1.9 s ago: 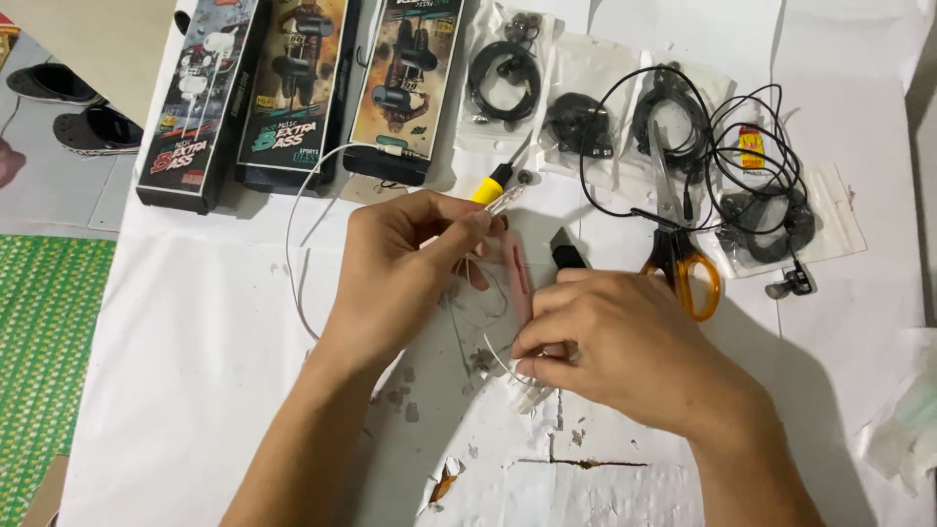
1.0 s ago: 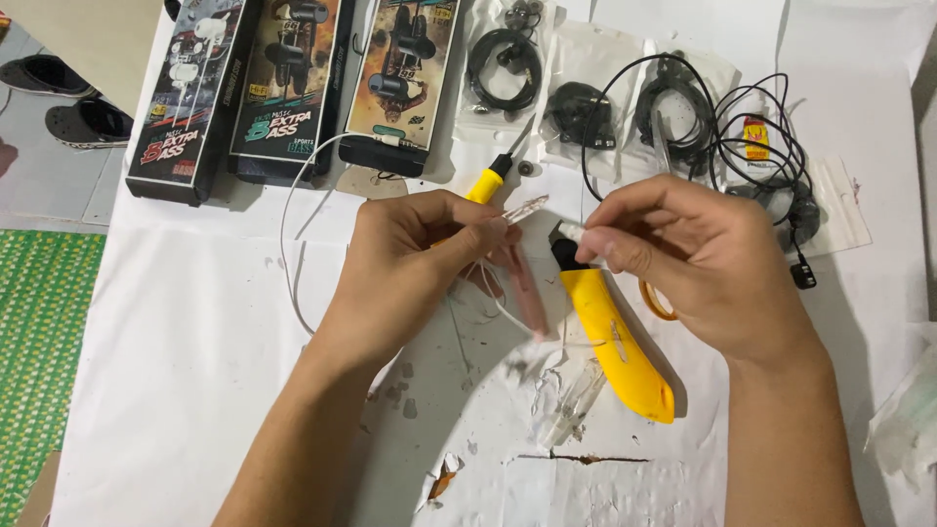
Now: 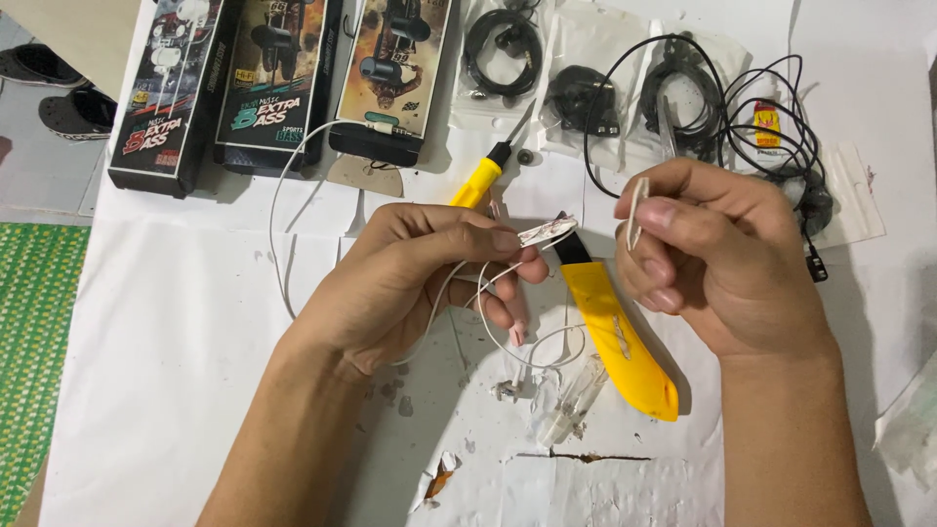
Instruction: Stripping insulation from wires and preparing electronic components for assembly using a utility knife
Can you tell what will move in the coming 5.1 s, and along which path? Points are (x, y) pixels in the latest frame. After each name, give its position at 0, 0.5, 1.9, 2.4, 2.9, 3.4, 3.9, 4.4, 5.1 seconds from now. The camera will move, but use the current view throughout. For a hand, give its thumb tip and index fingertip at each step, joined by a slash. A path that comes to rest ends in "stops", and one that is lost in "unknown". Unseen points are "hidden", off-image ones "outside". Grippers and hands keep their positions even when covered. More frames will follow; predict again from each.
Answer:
small white plastic casing cover: (637, 212) (651, 217) (606, 220) (607, 205) (529, 241) (534, 245) (536, 247) (543, 239) (571, 225)
left hand: (514, 244)/(530, 262) (521, 256)/(542, 240) (512, 228)/(516, 258) (510, 233)/(519, 259) (520, 238)/(524, 283) (523, 255)/(554, 262) (522, 257)/(549, 270) (545, 248)/(558, 250) (548, 234)/(558, 211)
right hand: (640, 214)/(624, 220) (659, 223)/(647, 202) (634, 205)/(623, 197) (600, 225)/(601, 182) (544, 233)/(518, 209) (548, 242)/(526, 219) (545, 252)/(527, 223) (544, 234)/(532, 216) (589, 254)/(601, 209)

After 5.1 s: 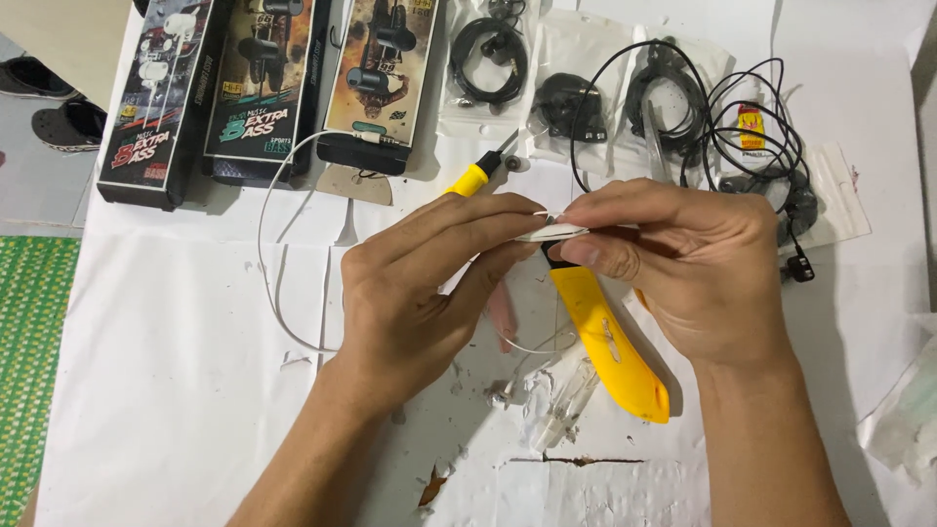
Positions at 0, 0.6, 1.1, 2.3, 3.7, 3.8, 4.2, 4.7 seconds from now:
white wired earphones: (539, 236) (538, 239) (548, 241) (560, 220) (460, 157) (471, 166) (457, 145) (462, 145)
small white plastic casing cover: (553, 231) (545, 236) (558, 239) (563, 217) (465, 154) (476, 163) (462, 140) (465, 140)
left hand: (529, 241)/(538, 219) (536, 250)/(545, 233) (538, 252)/(545, 233) (534, 241)/(552, 239) (452, 182)/(461, 158) (466, 194)/(466, 166) (442, 173)/(446, 151) (448, 171)/(458, 154)
right hand: (573, 259)/(583, 214) (556, 230)/(572, 220) (558, 248)/(568, 221) (591, 214)/(578, 204) (604, 248)/(574, 221) (467, 370)/(459, 309) (434, 371)/(431, 353) (358, 416)/(433, 437)

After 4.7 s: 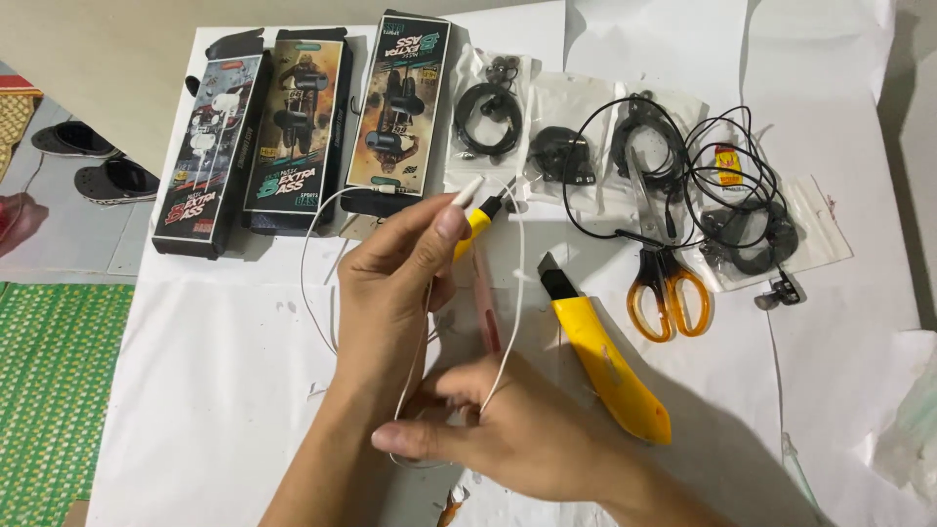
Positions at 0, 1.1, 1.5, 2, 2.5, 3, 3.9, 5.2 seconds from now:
white wired earphones: (466, 196) (519, 223) (538, 252) (549, 254) (548, 256) (550, 257) (555, 265) (487, 215)
small white plastic casing cover: (468, 192) (522, 220) (540, 250) (552, 251) (551, 253) (552, 254) (557, 264) (485, 210)
left hand: (454, 219)/(463, 203) (498, 245)/(513, 234) (534, 270)/(545, 251) (532, 275)/(548, 296) (535, 283)/(547, 260) (536, 280)/(546, 257) (538, 289)/(550, 266) (489, 248)/(488, 197)
right hand: (381, 437)/(448, 456) (506, 285)/(502, 262) (556, 250)/(546, 239) (577, 251)/(559, 250) (563, 265)/(551, 251) (572, 261)/(547, 241) (590, 260)/(562, 260) (557, 335)/(566, 294)

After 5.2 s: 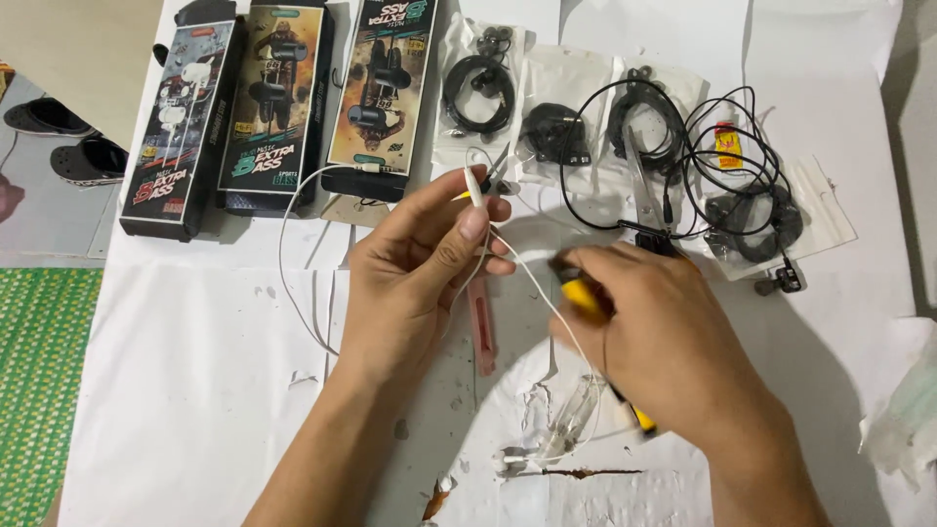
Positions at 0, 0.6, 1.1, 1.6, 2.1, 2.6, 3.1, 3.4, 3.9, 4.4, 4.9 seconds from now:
white wired earphones: (476, 193) (507, 227) (512, 238) (513, 246) (517, 252) (520, 244) (514, 228) stops
small white plastic casing cover: (474, 187) (509, 225) (513, 236) (515, 245) (518, 251) (521, 242) (516, 226) (505, 215) stops
large yellow utility knife: (603, 334) (593, 321) (578, 327) (575, 332) (577, 337) (581, 325) (581, 319) stops
left hand: (478, 228)/(477, 173) (497, 249)/(508, 211) (503, 253)/(517, 222) (506, 261)/(516, 230) (503, 262)/(525, 237) (503, 264)/(523, 228) (500, 247)/(520, 219) (497, 241)/(511, 213) stops
right hand: (549, 321)/(559, 278) (591, 235)/(527, 159) (576, 257)/(512, 183) (578, 261)/(510, 190) (585, 268)/(512, 196) (585, 261)/(521, 192) (586, 247)/(523, 173) (558, 254)/(510, 181) stops

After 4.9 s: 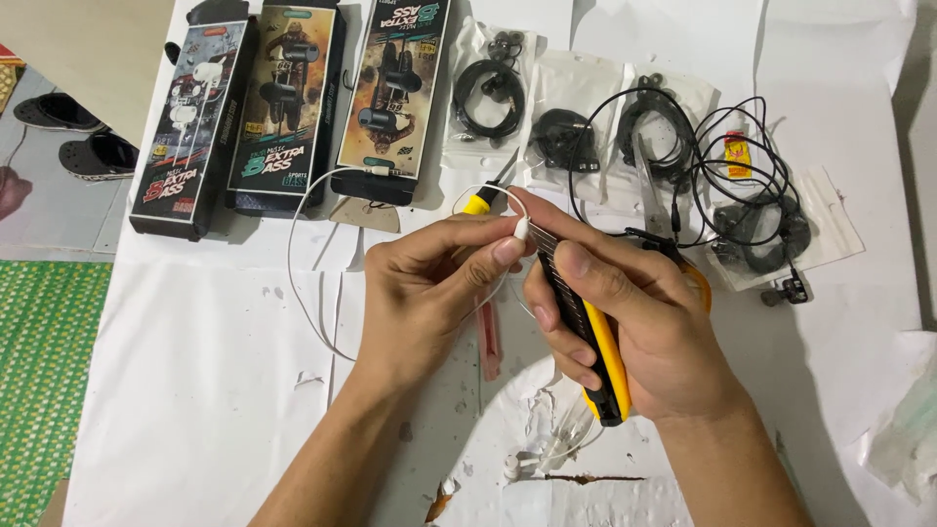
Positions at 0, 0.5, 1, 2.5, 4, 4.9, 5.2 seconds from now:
white wired earphones: (521, 230) (517, 226) (525, 236) (530, 240) (499, 216) (530, 238) (536, 239)
small white plastic casing cover: (521, 228) (518, 225) (527, 235) (532, 238) (506, 205) (536, 252) (537, 258)
large yellow utility knife: (586, 328) (581, 325) (582, 328) (585, 323) (622, 400) stops
left hand: (511, 250)/(517, 224) (510, 246)/(516, 222) (517, 249)/(526, 230) (518, 257)/(528, 233) (493, 226)/(517, 222) (521, 244)/(540, 254) (524, 251)/(545, 267)
right hand: (574, 262)/(525, 195) (560, 259)/(521, 196) (581, 250)/(524, 191) (571, 250)/(516, 193) (499, 316)/(497, 316) (564, 242)/(564, 234) (548, 260)/(542, 228)

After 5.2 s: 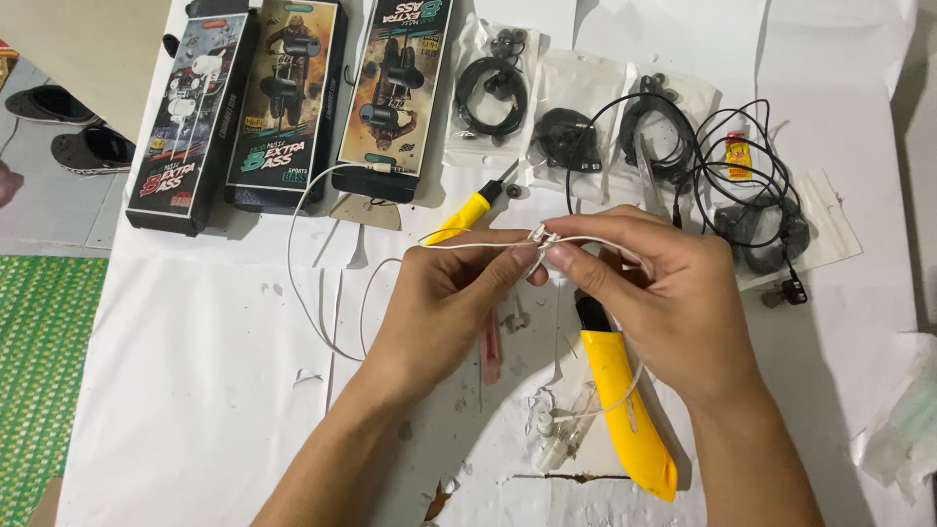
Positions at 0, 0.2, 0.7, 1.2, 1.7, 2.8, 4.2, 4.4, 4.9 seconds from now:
white wired earphones: (539, 239) (538, 243) (544, 254) (545, 258) (542, 267) (548, 270) (546, 280) (540, 277) (536, 287)
small white plastic casing cover: (540, 258) (536, 263) (547, 262) (546, 274) hidden (550, 275) (556, 280) (559, 277) (556, 293)
left hand: (528, 250)/(547, 267) (528, 251)/(546, 275) (535, 272)/(558, 263) (537, 276)/(565, 270) (542, 287)/(556, 289) (546, 302)/(563, 266) (541, 311)/(546, 307) (530, 298)/(542, 297) (547, 316)/(544, 306)
right hand: (552, 259)/(545, 228) (553, 262)/(552, 234) (562, 255)/(564, 231) (560, 261)/(559, 232) (542, 287)/(535, 232) (584, 257)/(583, 230) (583, 274)/(583, 247) (582, 275)/(581, 250) (565, 293)/(563, 263)

